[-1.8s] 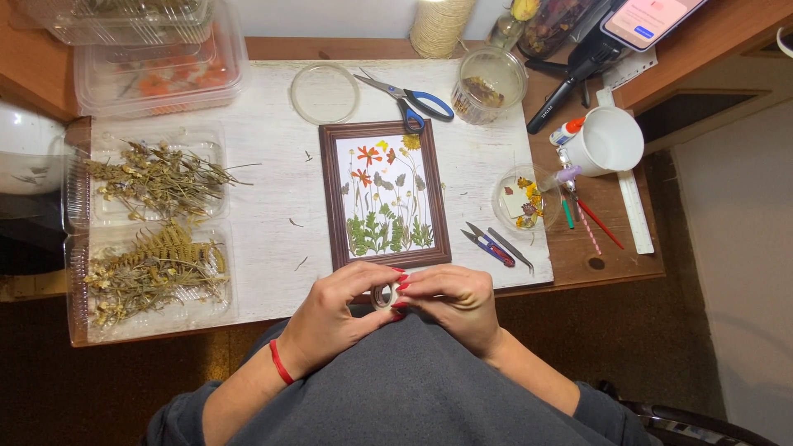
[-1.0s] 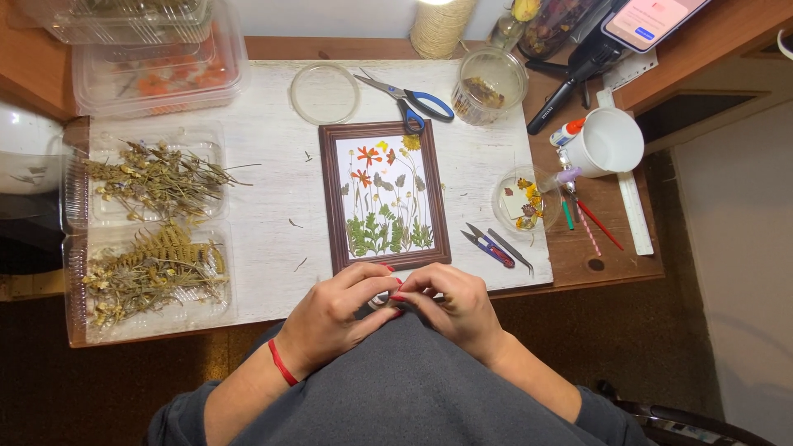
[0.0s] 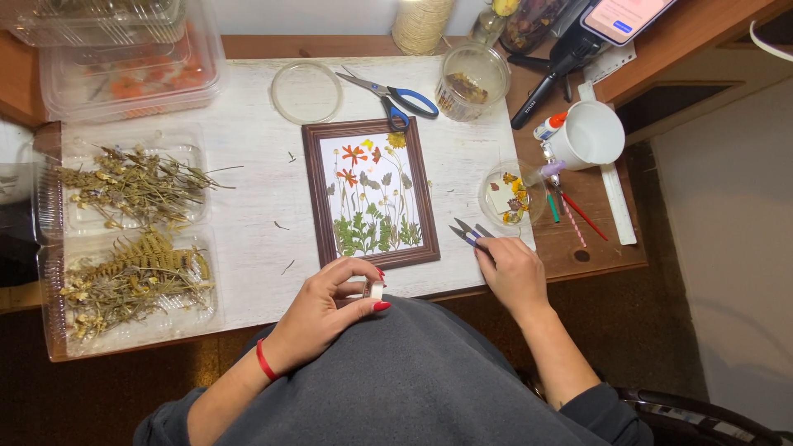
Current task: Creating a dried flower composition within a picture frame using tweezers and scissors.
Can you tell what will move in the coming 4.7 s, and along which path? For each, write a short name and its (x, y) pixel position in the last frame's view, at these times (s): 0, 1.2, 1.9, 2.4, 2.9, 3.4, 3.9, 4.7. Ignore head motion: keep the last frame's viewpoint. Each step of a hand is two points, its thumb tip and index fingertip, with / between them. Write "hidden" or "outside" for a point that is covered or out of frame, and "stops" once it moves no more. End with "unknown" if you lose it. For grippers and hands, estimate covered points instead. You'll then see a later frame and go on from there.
small white tape roll: (374, 290) (308, 270) (330, 262) (332, 266) (334, 268) (335, 270) (336, 271) (328, 260)
blue-handled scissors: (389, 95) (370, 84) (416, 250) (417, 253) (408, 252) (404, 253) stops
left hand: (382, 300)/(382, 288) (345, 280)/(339, 258) (355, 272)/(352, 249) (355, 275)/(354, 250) (355, 278)/(355, 253) (356, 279)/(355, 255) (357, 280)/(357, 257) (350, 272)/(351, 248)
right hand: (478, 252)/(481, 243) (389, 109)/(404, 77) (465, 276)/(435, 233) (458, 278)/(429, 233) (454, 273)/(423, 233) (451, 268)/(420, 233) (445, 265)/(412, 234) (444, 274)/(414, 237)

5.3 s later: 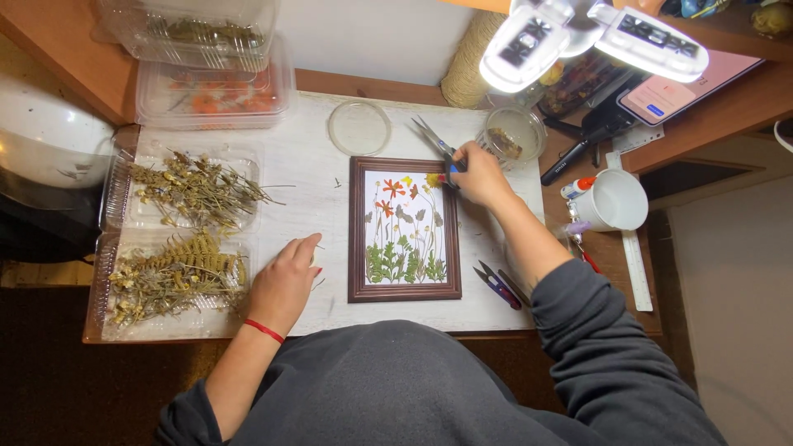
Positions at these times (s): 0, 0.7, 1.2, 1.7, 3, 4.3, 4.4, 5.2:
small white tape roll: (334, 265) (297, 253) stops
blue-handled scissors: (446, 152) (441, 134) stops
left hand: (319, 268)/(316, 235) (326, 253)/(344, 243) (336, 256)/(345, 231) (344, 258)/(352, 231) (333, 258)/(347, 236) (325, 251)/(351, 226) (325, 252)/(351, 226) (286, 234)/(358, 246)
right hand: (456, 176)/(461, 158) (442, 152)/(455, 131) (401, 168)/(397, 172) (370, 235)/(352, 239) (366, 236)/(347, 242) (361, 238)/(357, 229) (360, 239)/(356, 230) (367, 260)/(365, 236)

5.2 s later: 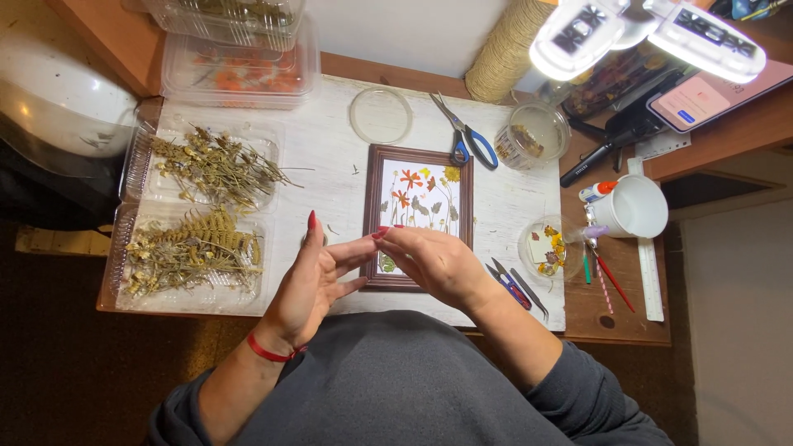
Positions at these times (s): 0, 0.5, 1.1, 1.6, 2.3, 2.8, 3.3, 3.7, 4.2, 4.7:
dark metal tweezers: (529, 291) (529, 291) (529, 291) (529, 291) (529, 291) (529, 291) (529, 291) (534, 288) (558, 278) (516, 253)
left hand: (306, 224)/(375, 241) (299, 225)/(374, 253) (314, 234)/(371, 257) (303, 228)/(351, 232) (298, 223)/(340, 226) (339, 234)/(375, 234) (353, 248)/(387, 247) (355, 251)/(401, 254) (361, 260)/(407, 257) (367, 265)/(427, 249)
right hand: (386, 256)/(386, 231) (387, 266)/(379, 237) (389, 266)/(390, 239) (376, 240)/(388, 227) (386, 267)/(375, 257) (512, 300)/(518, 293) (529, 301)/(532, 296) (535, 307)/(541, 305) (539, 301)/(548, 292) (477, 257)/(469, 247)

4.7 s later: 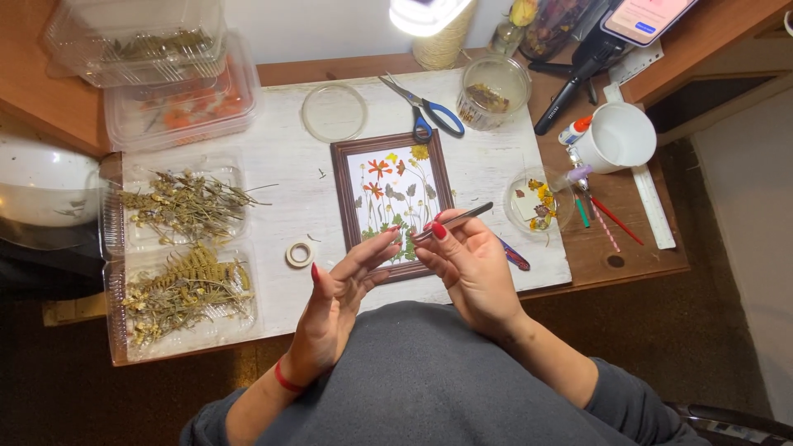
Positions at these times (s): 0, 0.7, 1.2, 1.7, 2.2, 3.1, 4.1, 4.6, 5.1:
dark metal tweezers: (456, 221) (444, 223) (451, 224) (465, 219) (502, 219) (502, 223) (453, 204) stops
left hand: (318, 269)/(391, 235) (320, 268)/(394, 241) (330, 270)/(394, 240) (363, 263)/(389, 234) (397, 258)/(395, 253) (432, 256)/(427, 253) (382, 198)/(409, 233) stops
right hand: (445, 230)/(437, 220) (433, 233)/(426, 224) (434, 233)/(430, 228) (445, 230)/(445, 225) (484, 229)/(495, 220) (482, 233)/(491, 227) (447, 219)/(444, 208) stops

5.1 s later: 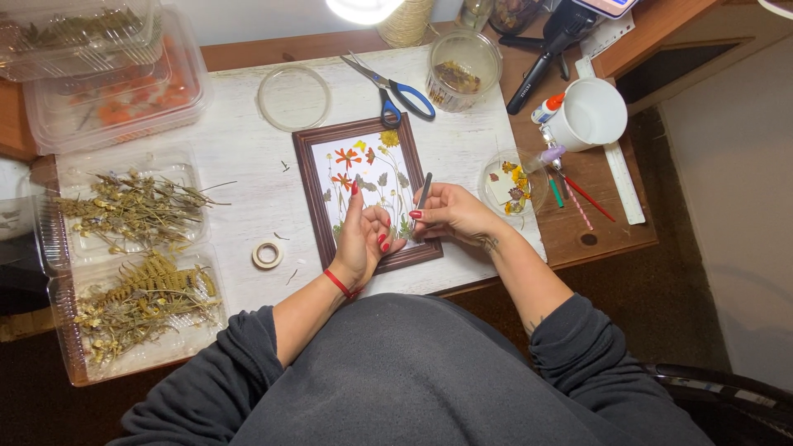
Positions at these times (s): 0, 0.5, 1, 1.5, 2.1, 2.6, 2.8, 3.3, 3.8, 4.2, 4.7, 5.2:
dark metal tweezers: (421, 201) (433, 198) (449, 202) (445, 212) (436, 208) stops
right hand: (418, 213)/(415, 204) (431, 210)/(426, 200) (442, 210)/(442, 202) (436, 222)/(440, 209) (427, 222)/(431, 208) stops

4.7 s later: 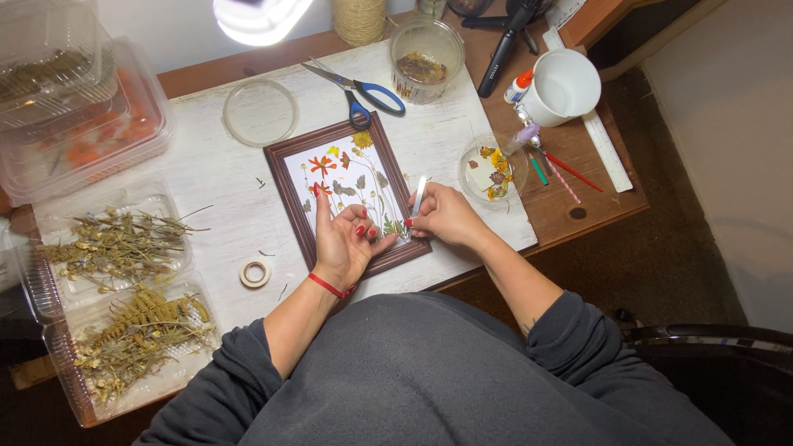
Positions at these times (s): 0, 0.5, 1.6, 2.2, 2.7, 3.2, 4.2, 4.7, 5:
dark metal tweezers: (416, 202) (410, 202) (407, 200) (410, 208) (413, 223) (411, 224) hidden hidden hidden
right hand: (412, 221)/(412, 205) (407, 221)/(408, 203) (405, 219)/(408, 202) (405, 224)/(414, 212) (413, 233)/(417, 222) (412, 233)/(414, 222) (412, 234)/(413, 224) stops

